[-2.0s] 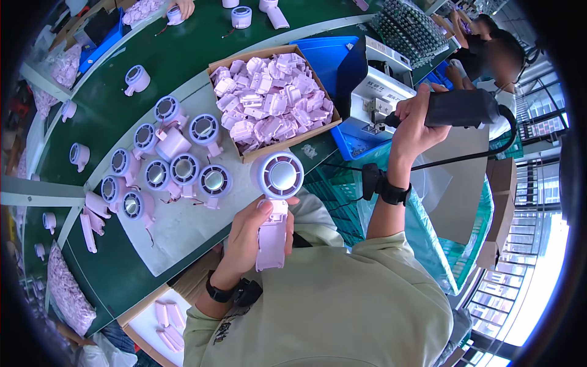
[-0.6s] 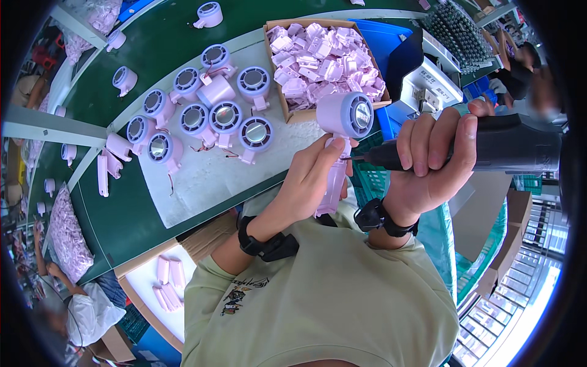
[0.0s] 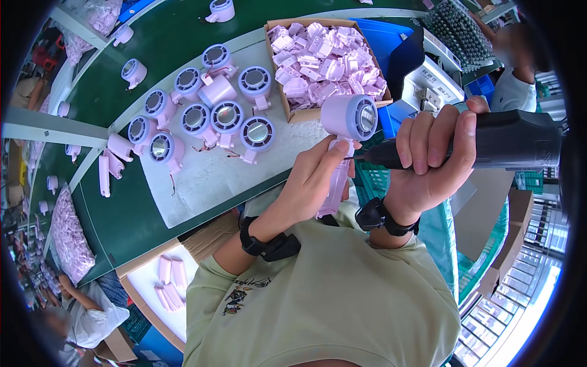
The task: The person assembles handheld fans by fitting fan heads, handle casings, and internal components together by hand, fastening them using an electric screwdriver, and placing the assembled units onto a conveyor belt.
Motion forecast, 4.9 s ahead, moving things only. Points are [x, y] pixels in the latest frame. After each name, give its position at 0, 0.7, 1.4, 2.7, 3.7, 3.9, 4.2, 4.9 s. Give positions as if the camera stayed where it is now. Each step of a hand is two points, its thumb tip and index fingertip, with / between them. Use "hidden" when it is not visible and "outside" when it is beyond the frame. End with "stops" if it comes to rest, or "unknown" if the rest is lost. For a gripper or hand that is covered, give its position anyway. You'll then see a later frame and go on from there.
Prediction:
black electric screwdriver: [472, 144] [464, 168] [435, 31] stops
pink handheld fan with handle: [343, 142] [323, 134] [183, 32] [218, 20] stops
pink and lavender fan head: hidden [221, 4] [221, 4] outside [272, 67] [347, 74] [417, 128] [353, 198]
pink handle casing: [104, 176] [104, 176] [104, 176] [107, 165] [185, 187] [208, 215] [204, 237] [199, 212]
left hand: [339, 140]/[357, 150] [312, 130]/[338, 138] [187, 28]/[192, 34] [117, 170]/[101, 163] [170, 176]/[184, 172] [202, 206]/[220, 198] [199, 225]/[210, 212] [189, 194]/[203, 183]
right hand: [473, 119]/[469, 97] [485, 161]/[479, 137] [492, 127]/[507, 128] outside [255, 74]/[241, 58] [328, 84]/[313, 50] [424, 116]/[416, 93] [356, 193]/[345, 180]

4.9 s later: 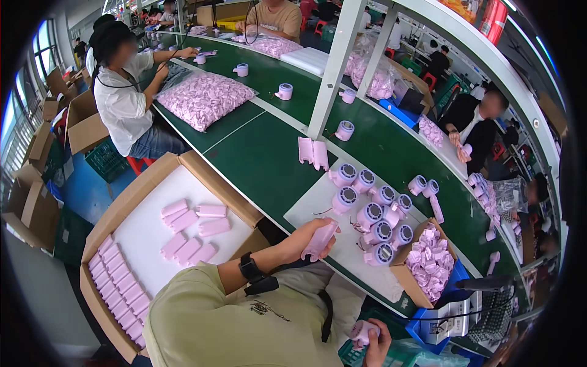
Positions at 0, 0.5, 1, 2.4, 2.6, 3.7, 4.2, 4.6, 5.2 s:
pink and lavender fan head: [365, 332] [364, 285] [367, 272] [371, 258] [369, 260] [369, 251] [358, 247] [358, 245] [325, 223]
pink handle casing: [320, 239] [323, 256] [328, 237] [310, 217] [308, 221] [348, 263] [339, 259] [339, 268] [326, 261]
left hand: [330, 228]/[339, 235] [334, 247]/[341, 250] [337, 224]/[342, 233] [308, 222]/[315, 204] [303, 228]/[311, 209] [363, 264]/[356, 274] [341, 281]/[361, 259] [347, 261]/[359, 257] [323, 258]/[343, 246]
right hand: [372, 330]/[372, 321] [365, 291]/[372, 277] [362, 276]/[374, 261] [366, 266]/[381, 245] [374, 266]/[385, 252] [373, 258]/[384, 228] [345, 267]/[345, 253] [345, 282]/[349, 273] [432, 268]/[438, 259]

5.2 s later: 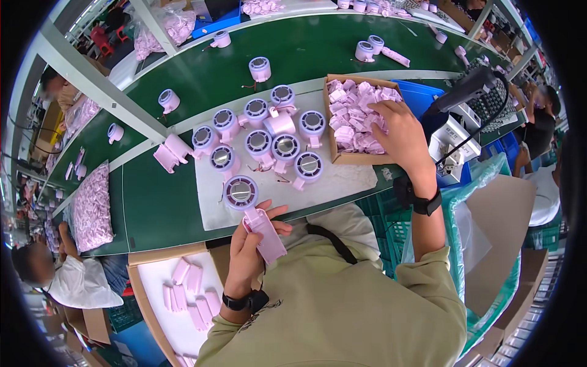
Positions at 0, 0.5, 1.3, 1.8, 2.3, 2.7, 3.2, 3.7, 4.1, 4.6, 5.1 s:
black electric screwdriver: [461, 92] [461, 92] [461, 92] [461, 92] [461, 92] [461, 92] [461, 92] [461, 92] [461, 92] [519, 181] [512, 175]
pink and lavender fan head: [240, 194] [265, 182] [300, 169] [341, 154] [361, 187] [314, 163] [305, 160] [289, 170] [303, 167] [266, 205] [325, 173]
pink handle casing: [265, 236] [286, 226] [319, 222] [347, 215] [366, 229] [348, 196] [323, 210] [299, 223] [309, 224] [289, 247] [327, 231]
small pink hinge cover: hidden [387, 111] [304, 200] [343, 192] hidden hidden hidden hidden hidden hidden [334, 213]
left hand: [261, 236]/[267, 203] [274, 227]/[285, 193] [317, 218]/[317, 185] [344, 195]/[356, 181] [363, 218]/[371, 209] [334, 187]/[337, 169] [313, 195]/[320, 183] [293, 202]/[305, 202] [307, 206]/[317, 208] [294, 223]/[302, 223] [338, 194]/[345, 201]
right hand: [378, 126]/[375, 111] [390, 124]/[389, 111] [320, 212]/[316, 203] [346, 208]/[352, 195] [367, 214]/[353, 222] [344, 204]/[349, 192] [338, 206]/[333, 169] [457, 102]/[490, 98] [457, 90]/[476, 96] [508, 150]/[513, 146] [495, 147]/[498, 147]

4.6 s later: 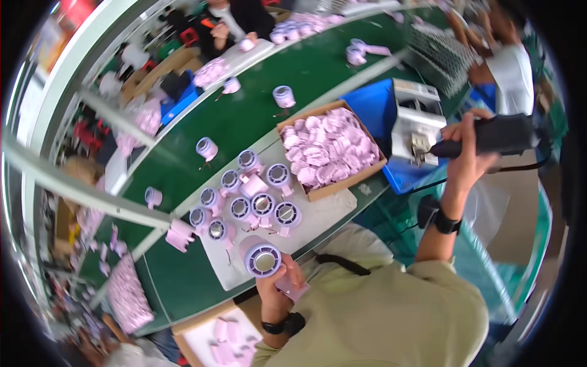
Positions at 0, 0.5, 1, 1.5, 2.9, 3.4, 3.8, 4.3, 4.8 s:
black electric screwdriver: [491, 137] [483, 133] [474, 168] [414, 205] [455, 135] [399, 59] stops
pink and lavender fan head: [260, 257] [292, 217] [358, 190] [351, 181] [200, 131] [262, 81] stops
pink handle casing: [291, 285] [307, 269] [359, 251] [370, 248] [207, 158] [288, 81] stops
small pink hinge cover: hidden [315, 247] [364, 225] [359, 222] hidden hidden hidden hidden hidden
pink and lavender fan head: hidden hidden hidden hidden [319, 72] [319, 72] [319, 72] [388, 44] [385, 46]
left hand: [284, 265]/[293, 263] [314, 230]/[324, 233] [367, 208]/[374, 218] [358, 203]/[369, 211] [210, 136]/[213, 144] [209, 195]/[210, 184] [298, 259]/[279, 246] [300, 288]/[279, 270] [300, 280]/[277, 265]
right hand: [465, 114]/[470, 105] [453, 116]/[457, 114] [484, 139]/[478, 131] [461, 176]/[444, 173] [436, 136]/[442, 122] [230, 97]/[234, 77] [307, 27]/[310, 23] [390, 46]/[401, 37] [394, 50]/[396, 38]

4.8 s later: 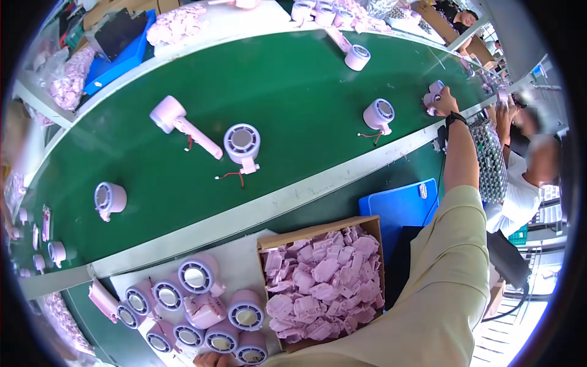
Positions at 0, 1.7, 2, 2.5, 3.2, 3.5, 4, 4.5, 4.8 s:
pink and lavender fan head: [161, 338] [159, 337] [165, 317] [161, 325] stops
pink and lavender fan head: [430, 100] outside outside [184, 366] [177, 364] [172, 351] [172, 357] stops
pink and lavender fan head: [437, 88] [135, 322] [180, 362] [160, 340] [151, 346] [151, 332] [152, 340] stops
pink and lavender fan head: [242, 144] [242, 144] [242, 144] [242, 144] [242, 144] [242, 144] [242, 144] [311, 125] [363, 113]
left hand: [247, 365]/[224, 353] [181, 337]/[150, 327] [183, 321]/[153, 305] [138, 338]/[132, 331] [194, 359]/[165, 357] [186, 348]/[170, 341] [124, 341]/[103, 330] [115, 322]/[99, 311] [116, 321]/[106, 309]
right hand: [431, 104]/[439, 91] [203, 364]/[158, 347] outside [203, 363]/[176, 356] outside outside [391, 338]/[399, 323] [362, 91]/[367, 78] [353, 88]/[359, 85]

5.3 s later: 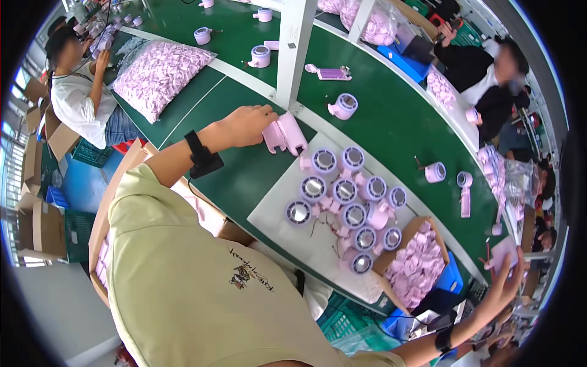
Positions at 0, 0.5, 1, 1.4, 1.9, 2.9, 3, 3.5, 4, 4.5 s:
pink and lavender fan head: [503, 254] [389, 314] [369, 284] [371, 275] [388, 290] [369, 246] [370, 250] [366, 253] [358, 249] [339, 257]
pink handle casing: [273, 136] [263, 159] [261, 158] [263, 173] [361, 311] [351, 288] [354, 293] [340, 297] [347, 307] [363, 314]
pink handle casing: [293, 133] [284, 142] stops
small pink hinge cover: hidden hidden hidden hidden hidden [413, 294] [411, 294] [366, 284] [365, 294] [360, 303]
left hand: [258, 138]/[274, 121] [246, 161]/[254, 146] [260, 168]/[263, 146] [266, 196]/[263, 172] [371, 316]/[363, 317] [364, 267]/[375, 275] [367, 278]/[378, 278] [349, 289]/[362, 282] [363, 293]/[369, 290] [365, 312]/[378, 294]
right hand: [508, 257]/[514, 249] [387, 321]/[404, 305] [369, 304]/[390, 285] [382, 302]/[401, 284] [390, 309]/[415, 296] [407, 300]/[416, 295] [407, 300]/[415, 296] [361, 303]/[370, 297] [356, 312]/[364, 308] [358, 311]/[345, 304]

